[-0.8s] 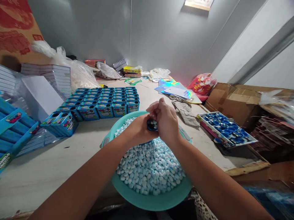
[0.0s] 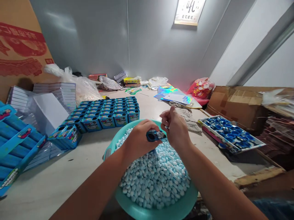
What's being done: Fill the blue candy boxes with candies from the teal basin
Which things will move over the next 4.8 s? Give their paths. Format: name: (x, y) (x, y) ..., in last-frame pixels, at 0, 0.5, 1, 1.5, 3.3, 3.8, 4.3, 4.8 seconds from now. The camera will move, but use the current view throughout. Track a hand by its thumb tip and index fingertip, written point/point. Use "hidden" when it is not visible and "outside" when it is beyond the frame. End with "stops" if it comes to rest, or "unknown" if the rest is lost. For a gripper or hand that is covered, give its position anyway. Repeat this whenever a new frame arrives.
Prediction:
small blue candy box: (155, 136) (158, 140) (153, 136) (149, 137) hidden hidden (70, 139) (67, 143)
handful of blue-white candies: (166, 128) (167, 130) (159, 131) (149, 131) hidden hidden hidden hidden
left hand: (161, 141)/(158, 131) (157, 139)/(168, 129) (158, 146)/(155, 131) (156, 145)/(152, 140) unknown
right hand: (171, 102)/(161, 117) (169, 104)/(162, 113) (158, 112)/(155, 118) (151, 110)/(150, 120) unknown

